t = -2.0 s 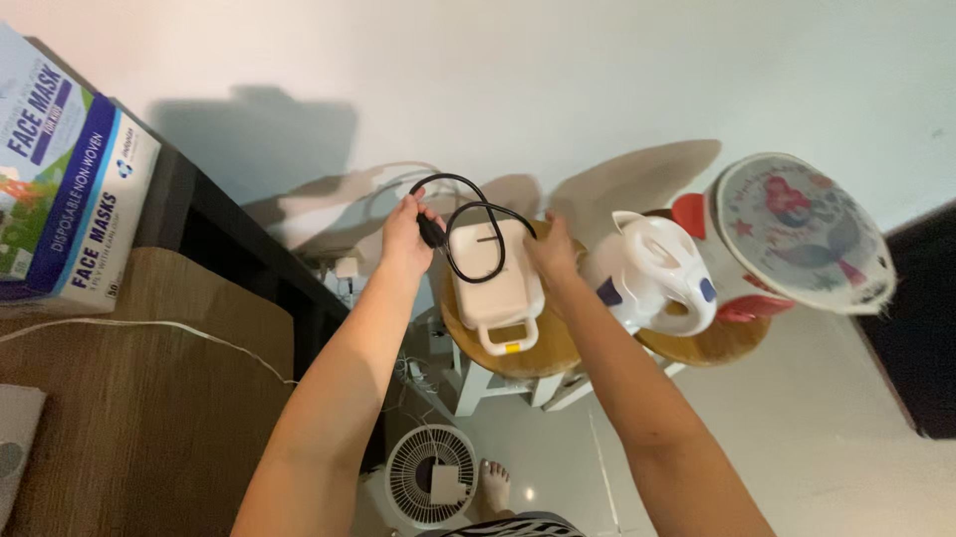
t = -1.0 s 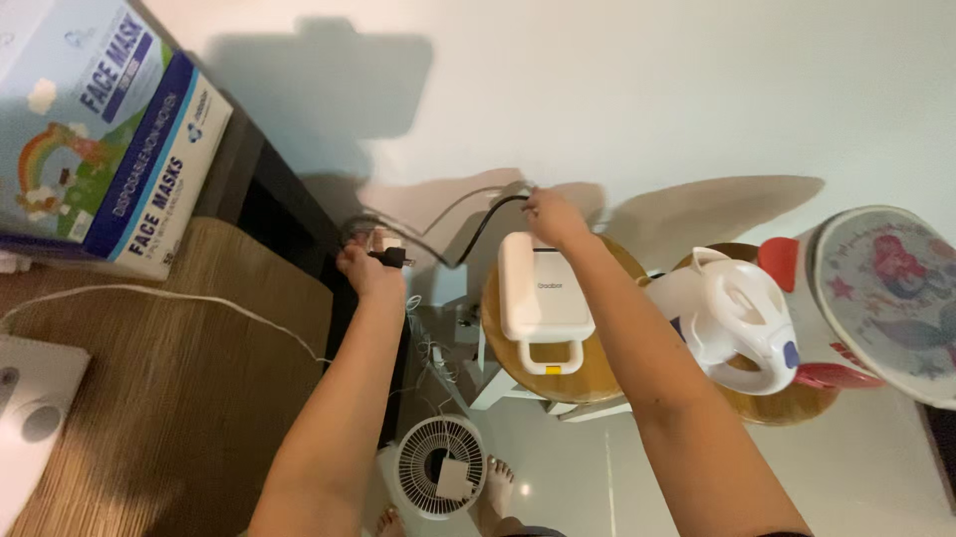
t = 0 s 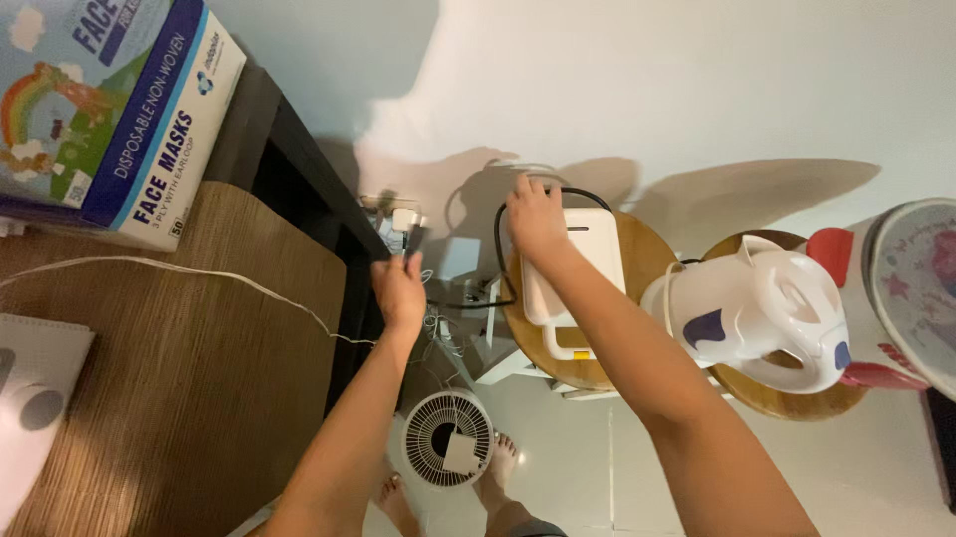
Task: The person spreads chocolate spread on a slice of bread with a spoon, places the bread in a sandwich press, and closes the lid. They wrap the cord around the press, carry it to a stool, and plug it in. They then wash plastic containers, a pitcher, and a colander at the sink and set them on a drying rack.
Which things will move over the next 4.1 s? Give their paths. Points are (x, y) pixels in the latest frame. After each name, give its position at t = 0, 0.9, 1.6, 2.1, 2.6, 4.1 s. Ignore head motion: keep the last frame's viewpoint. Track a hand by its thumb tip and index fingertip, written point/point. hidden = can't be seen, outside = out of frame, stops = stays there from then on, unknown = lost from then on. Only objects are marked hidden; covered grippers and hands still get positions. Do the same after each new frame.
black power cord with plug: (500, 261) (511, 274) (551, 310) stops
white charger with cable: (402, 219) (402, 219) (402, 219) (448, 227) (445, 250) (67, 185)
left hand: (418, 256)/(407, 263) (457, 282)/(474, 281) (433, 278)/(423, 262) (445, 268)/(437, 251) (449, 279)/(441, 266) (221, 295)/(217, 249)
right hand: (515, 213)/(516, 202) (473, 298)/(486, 273) (445, 242)/(444, 248) (443, 219)/(448, 230) (442, 249)/(447, 252) (54, 248)/(49, 220)

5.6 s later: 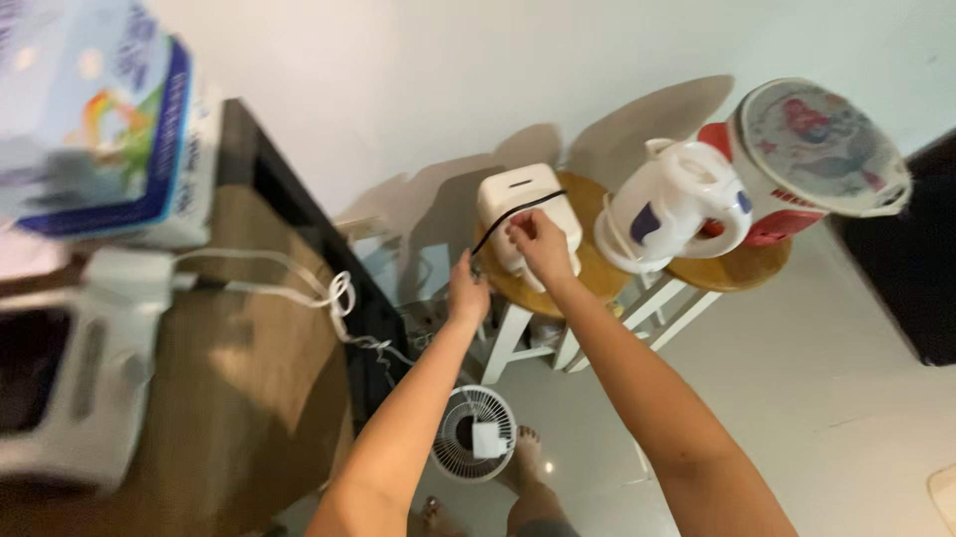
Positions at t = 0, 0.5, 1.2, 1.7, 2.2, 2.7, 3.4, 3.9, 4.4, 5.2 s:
black power cord with plug: (500, 221) (492, 200) (498, 191) (501, 185) (505, 223) (519, 228) (486, 290) (471, 308) (461, 222) (463, 211)
white sandwich press: (527, 213) (511, 190) (546, 164) stops
left hand: (485, 270)/(467, 245) (477, 212)/(474, 210) (487, 191)/(480, 197) (483, 180)/(480, 182) (413, 274)/(437, 270) (463, 245)/(463, 244) (463, 250)/(463, 243) (437, 256)/(433, 249) (458, 243)/(457, 236) (462, 219)/(466, 216)
right hand: (516, 229)/(515, 224) (503, 232)/(528, 202) (510, 260)/(506, 240) (459, 269)/(465, 270) (490, 215)/(481, 242) (517, 187)/(527, 184) (451, 238)/(458, 236) (449, 226)/(445, 233) (458, 216)/(457, 228) (466, 208)/(456, 214)

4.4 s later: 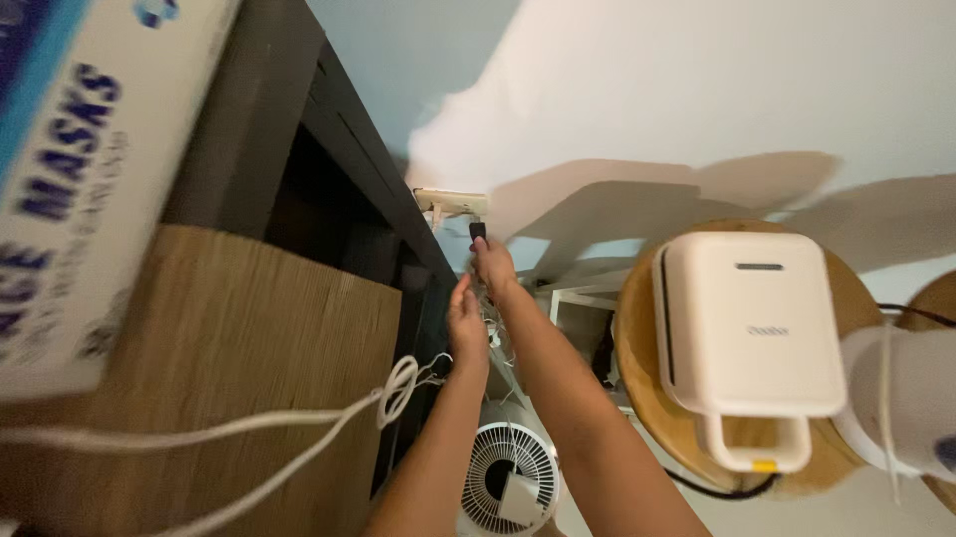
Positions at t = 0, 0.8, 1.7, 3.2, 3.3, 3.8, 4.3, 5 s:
black power cord with plug: (480, 239) (484, 220) (420, 282) (420, 282) (420, 282) (420, 282) (420, 282) hidden
left hand: (469, 292)/(470, 277) (477, 264)/(484, 254) (468, 291)/(469, 279) (541, 531)/(543, 509) (535, 531)/(540, 509) outside/(546, 514) outside outside
right hand: (474, 237)/(473, 249) (488, 219)/(473, 226) (464, 211)/(474, 202) (580, 514)/(578, 490) (578, 508)/(574, 492) (587, 524)/(581, 498) outside outside

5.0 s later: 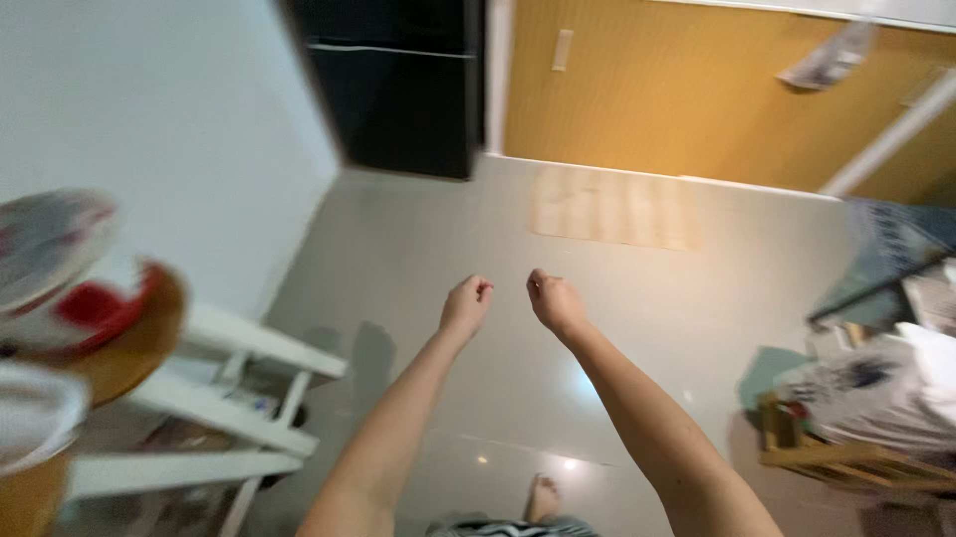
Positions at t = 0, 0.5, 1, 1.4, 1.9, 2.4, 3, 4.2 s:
clear round plastic container: hidden hidden outside outside outside outside outside (645, 38)
round clip-on plastic lid: hidden hidden outside outside outside outside outside (644, 38)
left hand: (486, 289)/(487, 291) (638, 265)/(634, 265) (664, 180)/(660, 180) (677, 97)/(676, 93) (690, 14)/(687, 8) (699, 45)/(695, 48) (696, 21)/(693, 31) (621, 29)/(617, 40)
right hand: (535, 283)/(537, 284) (685, 272)/(682, 274) (710, 198)/(706, 200) (700, 109)/(699, 113) (688, 12)/outside outside outside (654, 32)/(659, 34)

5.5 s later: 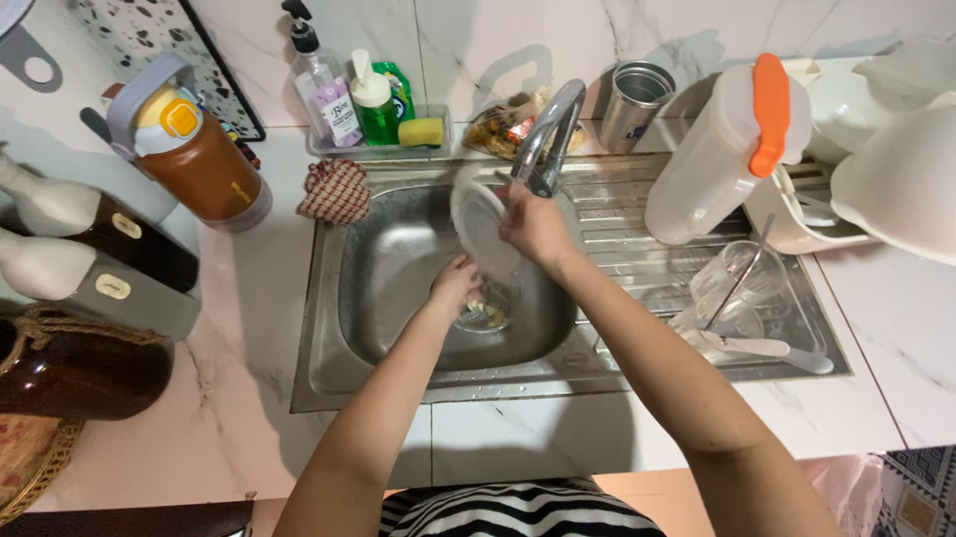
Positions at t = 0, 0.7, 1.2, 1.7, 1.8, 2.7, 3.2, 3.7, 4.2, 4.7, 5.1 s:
clear round plastic container: (482, 303) (476, 295) (483, 290) (500, 254) (492, 251) (493, 248) (475, 231) (475, 226) (484, 233) (470, 236) (490, 241)
round clip-on plastic lid: (484, 224) (602, 242) stops
left hand: (479, 257)/(475, 247) (527, 221)/(541, 224) (462, 296)/(449, 280) (467, 269)/(456, 235) (464, 256)/(456, 210) (458, 257)/(455, 218) (449, 248)/(443, 201) (447, 240)/(441, 195) (457, 246)/(451, 204) (447, 248)/(431, 219) (457, 253)/(455, 233)
right hand: (504, 232)/(500, 199) (566, 267)/(560, 244) (521, 254)/(520, 241) (473, 249)/(474, 239) (463, 265)/(457, 253) (473, 244)/(459, 241) (485, 240)/(476, 228) (482, 264)/(464, 250) (493, 271)/(487, 259) (496, 261)/(475, 240) (481, 278)/(467, 261)

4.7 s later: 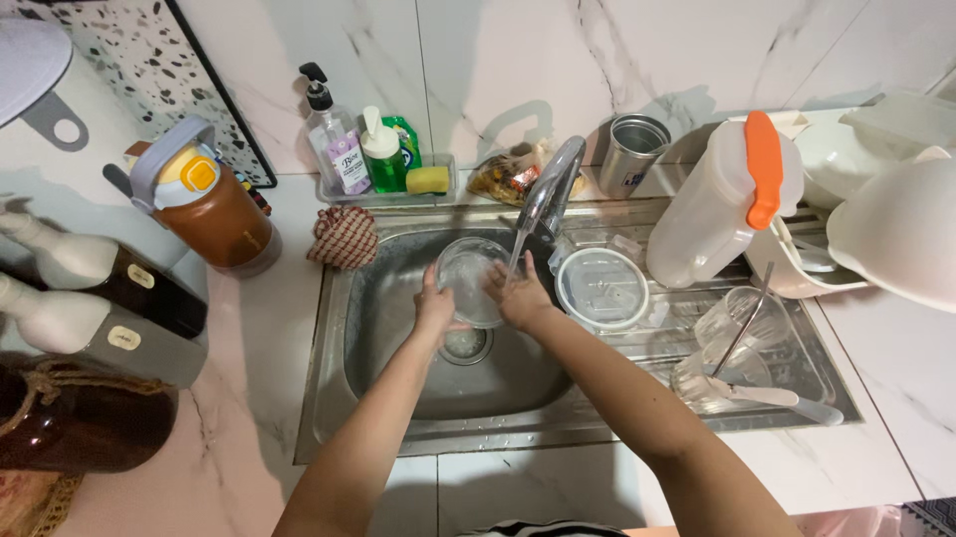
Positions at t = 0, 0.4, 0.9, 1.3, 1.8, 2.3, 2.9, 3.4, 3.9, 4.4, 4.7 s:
clear round plastic container: (475, 282) (495, 286) (507, 289) (501, 289) (481, 291) (484, 302) (508, 337) (530, 348) stops
round clip-on plastic lid: (600, 288) (600, 288) (600, 288) (600, 288) (600, 288) (600, 288) (593, 290) (498, 291) (486, 301) (469, 305) (469, 305)
left hand: (451, 290)/(436, 261) (462, 296)/(459, 275) (463, 280)/(483, 292) (467, 274)/(464, 257) (453, 300)/(455, 290) (482, 307)/(472, 290) (495, 341)/(488, 338) (458, 271)/(470, 273) (534, 289)/(540, 293) (698, 346)/(710, 337) (689, 338)/(698, 334)
right hand: (499, 302)/(479, 282) (486, 319)/(471, 302) (491, 284)/(475, 274) (493, 280)/(487, 273) (508, 278)/(505, 253) (516, 292)/(484, 258) (558, 307)/(558, 293) (508, 326)/(498, 306) (544, 322)/(543, 303) (731, 376)/(714, 338) (751, 378)/(744, 370)

